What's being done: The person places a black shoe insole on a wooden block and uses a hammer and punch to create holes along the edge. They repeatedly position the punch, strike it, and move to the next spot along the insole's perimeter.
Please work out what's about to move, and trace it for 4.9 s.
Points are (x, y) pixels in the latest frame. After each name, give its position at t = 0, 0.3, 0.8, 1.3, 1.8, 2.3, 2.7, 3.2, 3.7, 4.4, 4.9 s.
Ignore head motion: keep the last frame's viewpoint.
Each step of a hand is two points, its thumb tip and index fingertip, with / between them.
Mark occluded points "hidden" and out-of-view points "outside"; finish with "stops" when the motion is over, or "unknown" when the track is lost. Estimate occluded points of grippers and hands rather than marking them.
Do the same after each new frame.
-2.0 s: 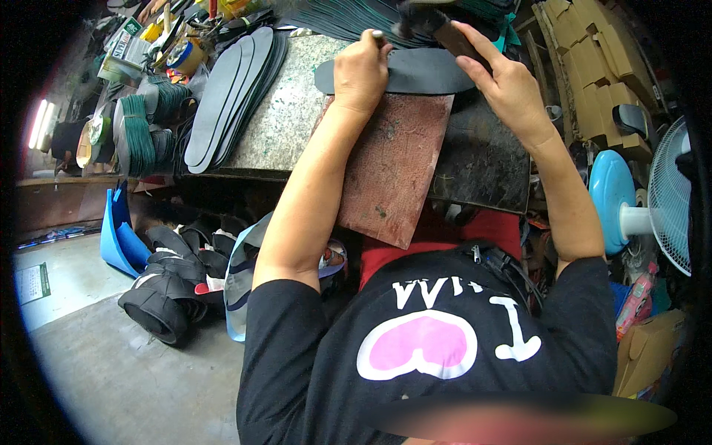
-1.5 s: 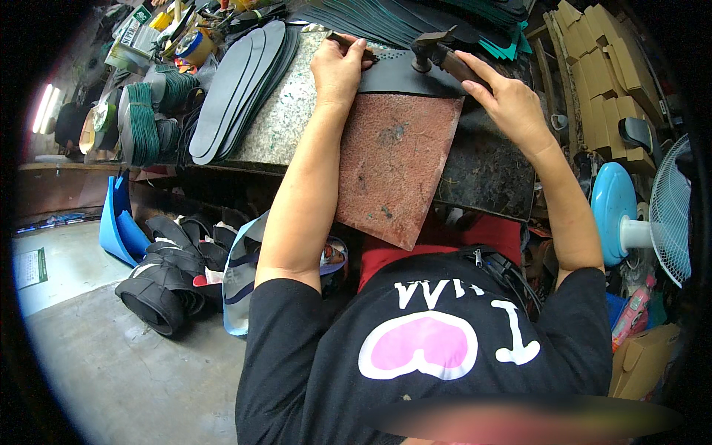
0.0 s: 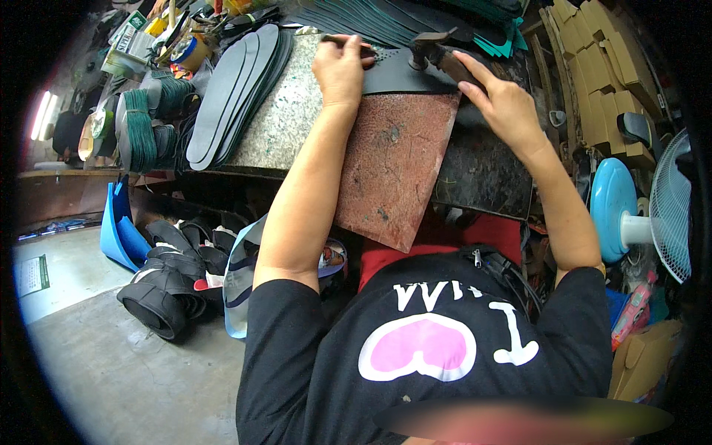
claw hammer with wooden handle: (443, 58) (443, 58) (453, 45) (409, 125) (409, 125) (409, 125) (409, 125) (409, 125) (409, 125) (391, 115) (455, 69)
metal hole punch: (347, 43) (349, 47) (384, 41) (334, 63) (327, 78) (342, 74) (346, 77) (321, 76) (295, 77) (279, 90) (287, 83)
black shoe insole: (396, 72) (396, 72) (396, 72) (408, 67) (417, 8) (377, 4) (380, 10) stops
black shoe insole: (215, 100) (215, 100) (215, 100) (215, 100) (215, 100) (215, 100) (215, 100) (228, 97) (381, 58) (376, 70) (379, 88)
left hand: (358, 35)/(355, 40) (362, 41)/(360, 45) (382, 47)/(370, 44) (347, 56)/(345, 56) (333, 67)/(333, 70) (349, 67)/(346, 68) (358, 68)/(348, 66) (370, 77)/(356, 65) (302, 61)/(303, 64) (283, 77)/(280, 79) (293, 70)/(292, 72)
right hand: (463, 82)/(460, 51) (461, 82)/(457, 52) (458, 71)/(455, 32) (455, 93)/(425, 73) (476, 0)/outside (420, 22)/(399, 18) (268, 70)/(238, 73) (249, 98)/(243, 98) (396, 60)/(400, 54) (421, 128)/(421, 102) (451, 94)/(456, 75)

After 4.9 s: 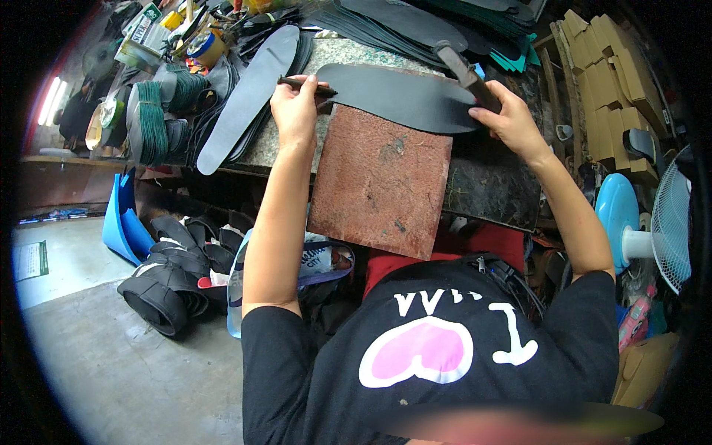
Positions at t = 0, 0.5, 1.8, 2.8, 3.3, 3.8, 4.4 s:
claw hammer with wooden handle: (472, 82) (444, 66) (441, 71) (448, 51) (448, 73) (451, 53) (486, 41)
metal hole punch: (306, 86) (313, 59) (339, 59) (354, 58) (353, 58) (389, 50) (400, 53)
left hand: (313, 73)/(311, 75) (326, 54)/(322, 54) (347, 51)/(345, 54) (367, 54)/(359, 55) (362, 49)/(363, 53) (390, 57)/(381, 56) (403, 60)/(392, 54)
right hand: (466, 106)/(472, 88) (456, 91)/(459, 67) (456, 91)/(449, 60) (464, 73)/(455, 36) (463, 93)/(457, 61) (469, 77)/(469, 38) (482, 76)/(479, 31)

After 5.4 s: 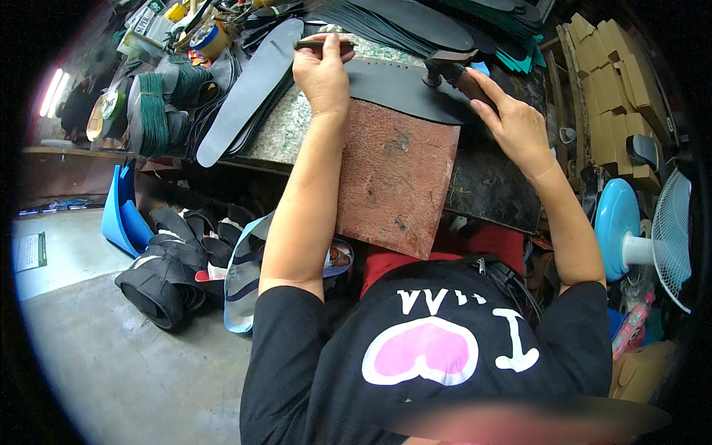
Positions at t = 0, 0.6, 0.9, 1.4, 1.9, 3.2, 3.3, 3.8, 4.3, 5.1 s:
claw hammer with wooden handle: (458, 77) (510, 20) (455, 59) (516, 23) (462, 73) (470, 82) (470, 83) (483, 62) (468, 79) (467, 71)
metal hole punch: (324, 44) (354, 45) (352, 50) (365, 46) (362, 51) (373, 51) (382, 53) (401, 49) (354, 55) (363, 53)
left hand: (333, 33)/(333, 35) (371, 50)/(364, 50) (366, 45)/(361, 47) (383, 51)/(372, 50) (373, 45)/(373, 48) (385, 44)/(387, 49) (393, 48)/(392, 51) (414, 57)/(405, 53) (367, 49)/(362, 51) (373, 46)/(372, 50)
right hand: (476, 101)/(473, 68) (502, 56)/(504, 11) (464, 82)/(461, 48) (503, 55)/(506, 5) (479, 93)/(475, 64) (483, 102)/(483, 73) (483, 102)/(483, 72) (490, 90)/(492, 54) (482, 97)/(479, 68) (483, 90)/(479, 59)

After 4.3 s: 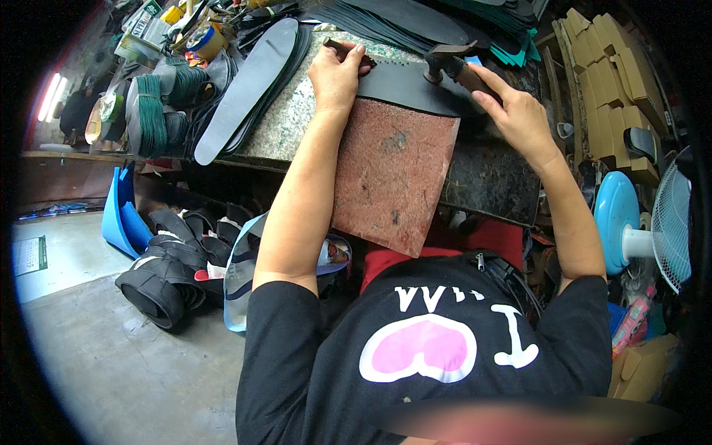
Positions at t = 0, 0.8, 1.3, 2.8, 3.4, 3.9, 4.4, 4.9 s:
claw hammer with wooden handle: (462, 73) (460, 65) (462, 71) (459, 36) (464, 69) (464, 58) (493, 37) (469, 63)
metal hole punch: (348, 52) (357, 50) (356, 49) (406, 44) (354, 50) (364, 42) (380, 45) (373, 49)
left hand: (361, 46)/(357, 48) (367, 44)/(366, 47) (368, 42)/(369, 47) (413, 56)/(399, 46) (367, 47)/(363, 49) (383, 49)/(376, 48) (393, 51)/(382, 52) (389, 47)/(384, 50)
right hand: (476, 91)/(472, 62) (476, 83)/(471, 53) (474, 91)/(472, 62) (489, 66)/(489, 27) (480, 85)/(478, 58) (473, 82)/(470, 51) (487, 72)/(484, 30) (488, 86)/(485, 54)

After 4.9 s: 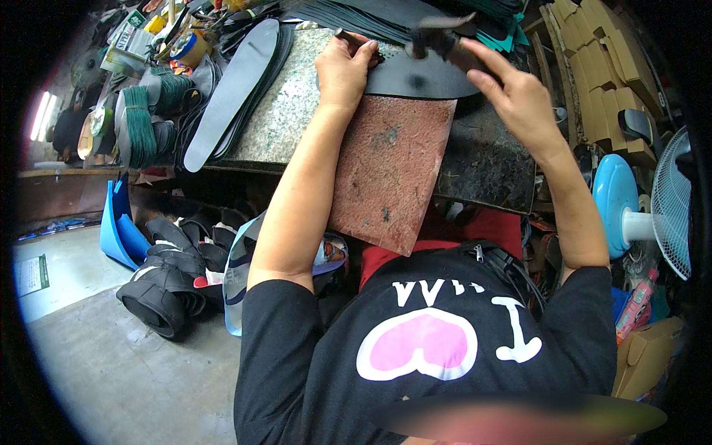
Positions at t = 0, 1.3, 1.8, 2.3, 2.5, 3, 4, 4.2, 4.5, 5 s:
claw hammer with wooden handle: (454, 50) (448, 62) (443, 42) (447, 59) (509, 7) (507, 105) (511, 136) stops
metal hole punch: (356, 43) (343, 44) (380, 39) (347, 46) (348, 44) (329, 44) (340, 42) stops
black shoe insole: (389, 9) (389, 9) (389, 9) (389, 9) (389, 9) (389, 9) (385, 7) (380, 5) outside outside
left hand: (372, 40)/(367, 44) (359, 38)/(359, 42) (388, 48)/(375, 46) (362, 40)/(358, 44) (363, 42)/(357, 45) (344, 37)/(346, 41) (353, 35)/(349, 40) stops
right hand: (474, 73)/(469, 41) (462, 82)/(460, 55) (458, 71)/(455, 34) (466, 78)/(461, 50) (510, 32)/outside (515, 121)/(512, 92) (446, 1)/outside (417, 18)/outside (424, 9)/outside outside

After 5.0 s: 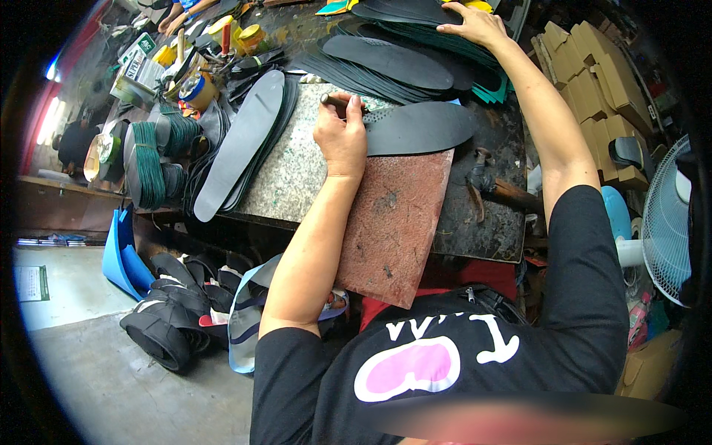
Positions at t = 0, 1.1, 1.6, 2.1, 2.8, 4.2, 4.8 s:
metal hole punch: (342, 103) (323, 101) (343, 110) (344, 109) hidden (253, 126) (311, 117)
black shoe insole: (399, 129) (436, 4) (424, 15) (424, 15) (424, 15) hidden hidden
black shoe insole: (238, 144) (238, 144) (238, 144) (238, 144) (238, 144) (369, 146) (391, 149)
black shoe insole: (389, 61) (389, 61) (383, 57) (388, 45) hidden hidden hidden
left hand: (355, 98)/(351, 101) (328, 91)/(328, 94) (352, 101)/(351, 104) (352, 102)/(349, 104) (354, 98)/(348, 96) (255, 112)/(256, 114) (317, 105)/(316, 106)
right hand: (441, 29)/(453, 7) (484, 1)/outside (420, 68)/(402, 58) (396, 69)/(404, 51) (255, 144)/(236, 135) (411, 180)/(398, 129) (451, 181)/(440, 127)

